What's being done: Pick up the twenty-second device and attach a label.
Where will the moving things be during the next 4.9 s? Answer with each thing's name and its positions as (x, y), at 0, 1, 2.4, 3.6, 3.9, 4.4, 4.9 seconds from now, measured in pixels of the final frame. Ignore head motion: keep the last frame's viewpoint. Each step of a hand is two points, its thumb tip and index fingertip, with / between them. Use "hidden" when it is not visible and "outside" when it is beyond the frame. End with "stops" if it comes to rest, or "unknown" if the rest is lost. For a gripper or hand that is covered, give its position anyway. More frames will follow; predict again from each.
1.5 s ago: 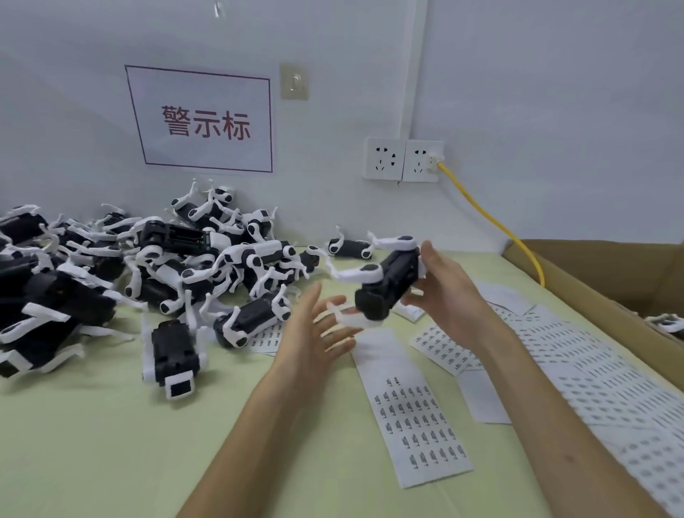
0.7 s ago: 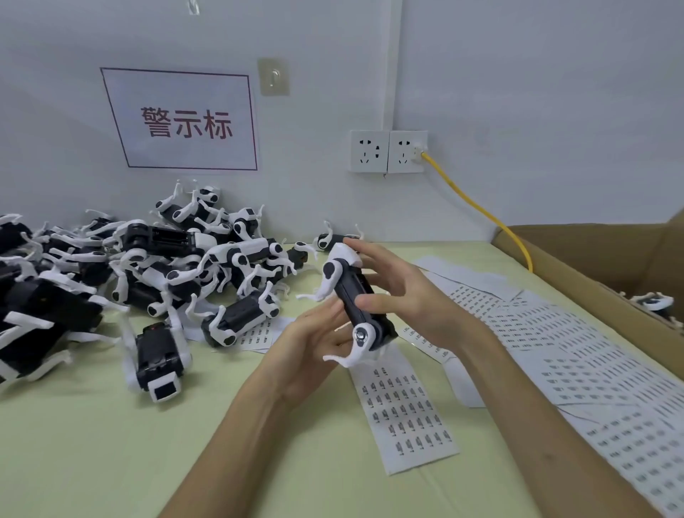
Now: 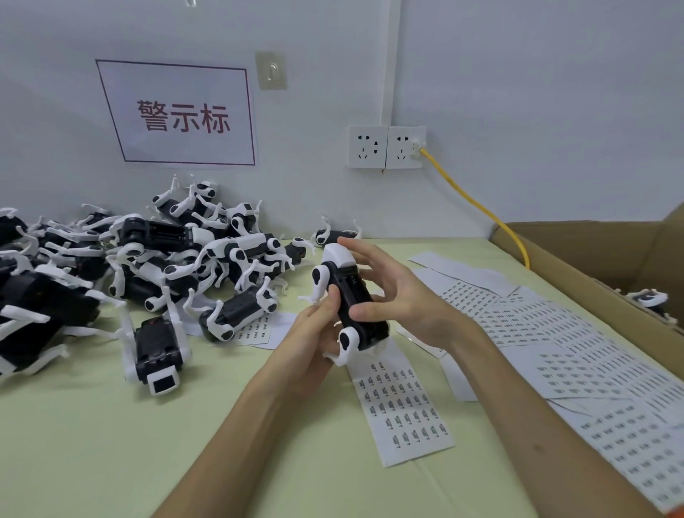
black and white robot dog toy: (352, 300) (327, 288) (302, 289) (302, 277) stops
narrow white label sheet: (395, 397) (395, 397) (387, 345) (356, 346) (358, 351) (352, 352) (352, 351)
left hand: (340, 282)/(373, 288) (310, 272)/(340, 270) (336, 287)/(341, 290) (348, 316)/(313, 277) (345, 319)/(322, 279) (351, 312)/(320, 278) (344, 313)/(318, 280)
right hand: (345, 309)/(336, 246) (335, 291)/(327, 255) (379, 280)/(371, 264) (351, 310)/(348, 304) (354, 310)/(353, 312) (357, 310)/(355, 310) (360, 304)/(355, 310)

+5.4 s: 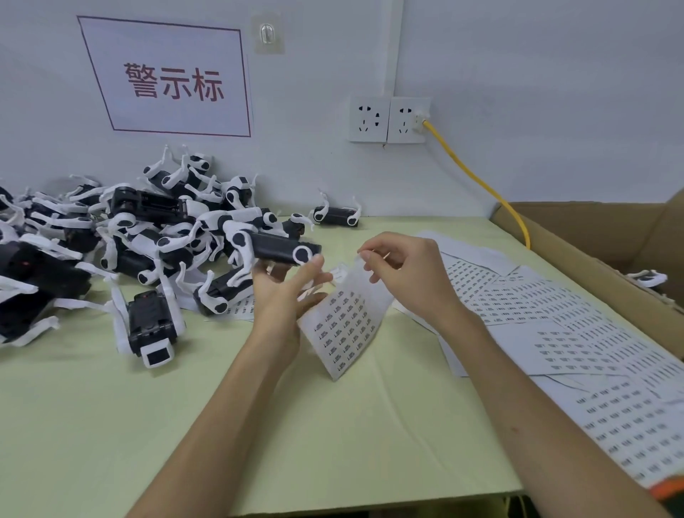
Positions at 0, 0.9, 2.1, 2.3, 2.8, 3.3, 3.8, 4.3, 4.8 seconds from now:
black and white robot dog toy: (275, 247) (268, 247) (285, 246) (287, 246) (295, 248) (305, 243) (295, 240) stops
narrow white label sheet: (346, 318) (348, 332) stops
left hand: (321, 258)/(293, 252) (312, 249)/(302, 249) (277, 243)/(294, 239) (285, 242)/(289, 242) (278, 237)/(308, 247) (305, 246)/(318, 245) (311, 251)/(308, 248) (317, 259)/(308, 248) (313, 259)/(299, 250)
right hand: (367, 255)/(363, 259) (351, 257)/(343, 259) (328, 262)/(319, 264) (323, 267)/(319, 265) (306, 278)/(338, 245) (338, 265)/(353, 232) (333, 250)/(325, 255) (320, 270)/(318, 257) (319, 273)/(316, 262)

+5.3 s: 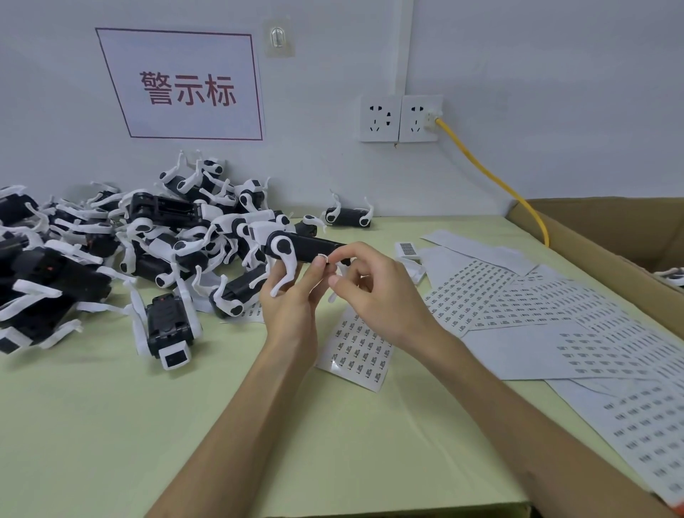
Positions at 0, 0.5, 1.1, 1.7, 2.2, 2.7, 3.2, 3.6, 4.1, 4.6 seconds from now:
black and white robot dog toy: (305, 247) (294, 250) (329, 247) (325, 247) (329, 248) (329, 248) (319, 248) (310, 250) (316, 250) (325, 252)
left hand: (326, 263)/(312, 253) (313, 259)/(309, 261) (346, 267)/(336, 268) (346, 272)/(338, 265) (350, 272)/(331, 276) (351, 268)/(335, 275) (333, 264)/(336, 266) (319, 256)/(328, 264) (326, 258)/(332, 261) (310, 265)/(335, 270)
right hand: (331, 276)/(327, 265) (350, 260)/(340, 268) (360, 259)/(359, 260) (346, 258)/(347, 260) (353, 260)/(353, 262) (353, 264)/(356, 271) (350, 266)/(350, 241) (337, 269)/(338, 245) (332, 268)/(345, 253) (336, 266)/(336, 247)

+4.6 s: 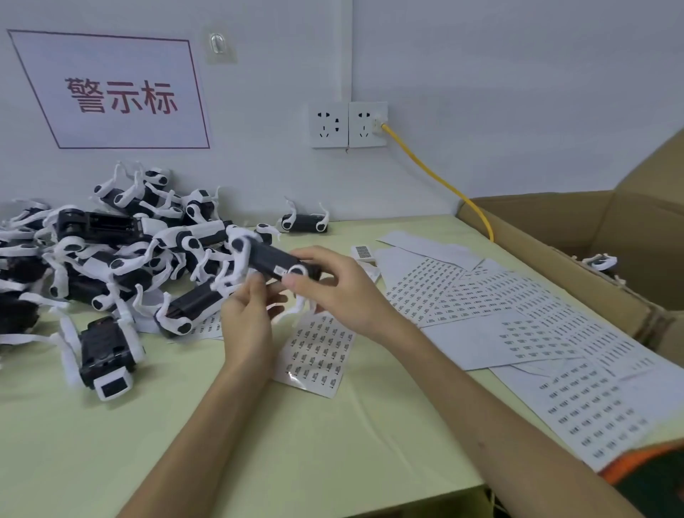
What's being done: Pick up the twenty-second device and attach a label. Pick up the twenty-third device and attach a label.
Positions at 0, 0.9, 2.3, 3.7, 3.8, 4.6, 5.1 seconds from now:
black and white robot dog toy: (274, 262) (576, 243) hidden hidden hidden hidden hidden
black and white robot dog toy: (260, 235) (260, 235) (244, 211) (310, 216) (306, 218) (263, 239) (267, 240)
left hand: (259, 275)/(286, 279) (317, 319)/(328, 318) (322, 313)/(330, 307) (272, 266)/(281, 259) (284, 266)/(298, 266) (274, 263)/(299, 259) (281, 260)/(308, 249)
right hand: (284, 275)/(283, 255) (573, 236)/(552, 237) (285, 218)/(277, 206) (325, 235)/(333, 237) (323, 241)/(327, 239) (297, 278)/(298, 247) (305, 266)/(308, 251)

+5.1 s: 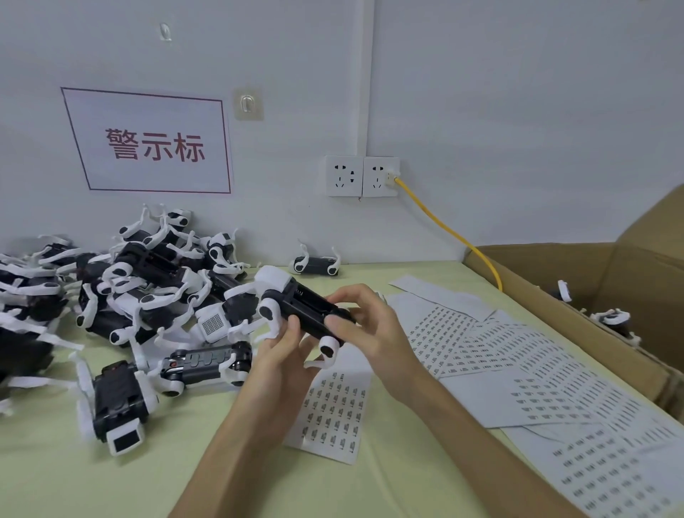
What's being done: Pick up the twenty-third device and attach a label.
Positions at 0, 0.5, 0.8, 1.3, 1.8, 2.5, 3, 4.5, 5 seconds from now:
narrow white label sheet: (333, 404) (333, 404) (333, 404) (333, 404) (333, 404) (333, 404) (345, 396) (337, 376) (325, 385)
black and white robot dog toy: (308, 308) (341, 329) (345, 339) (322, 323) (316, 320) (306, 316) (288, 313) (273, 304) (275, 304)
left hand: (304, 312)/(328, 301) (340, 333)/(354, 335) (334, 339)/(354, 333) (314, 320)/(336, 310) (315, 319)/(333, 323) (309, 319)/(323, 322) (270, 304)/(311, 322) (256, 302)/(288, 305) (260, 301)/(282, 304)
right hand: (327, 320)/(329, 304) (331, 305)/(343, 312) (338, 308)/(351, 319) (336, 312)/(324, 295) (327, 321)/(330, 315) (341, 309)/(331, 309) (344, 366)/(345, 328) (328, 335)/(329, 323) (318, 351)/(322, 341)

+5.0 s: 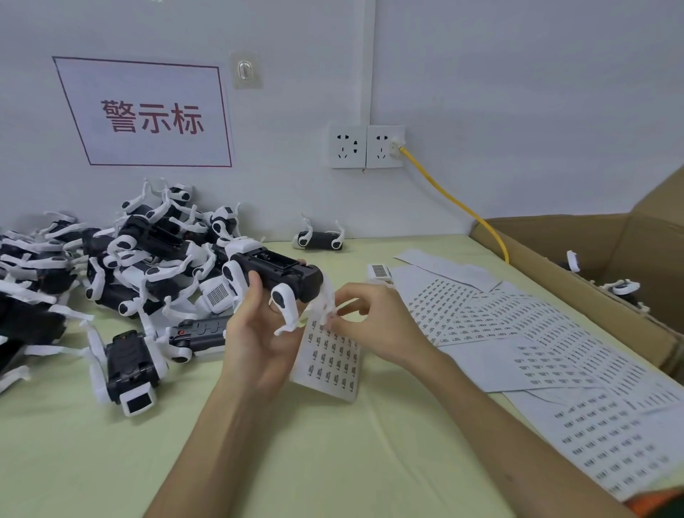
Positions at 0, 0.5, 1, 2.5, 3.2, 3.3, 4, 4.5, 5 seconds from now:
narrow white label sheet: (328, 350) (329, 353) (331, 352) (329, 364) (336, 357) stops
black and white robot dog toy: (278, 272) (284, 278) (279, 278) (288, 277) (265, 266) (264, 265) (253, 265) (267, 266) (291, 277)
left hand: (262, 269)/(285, 272) (281, 285)/(312, 287) (266, 273)/(301, 278) (275, 275)/(312, 282) (249, 268)/(282, 279) (246, 268)/(284, 277) (241, 268)/(277, 266) (255, 268)/(288, 260) (291, 278)/(296, 282)
right hand: (322, 320)/(326, 310) (320, 321)/(325, 307) (327, 314)/(328, 325) (337, 318)/(332, 319) (367, 263)/(362, 265) (356, 274)/(353, 275) (346, 292)/(327, 280) (328, 299)/(328, 303) (355, 269)/(350, 276)

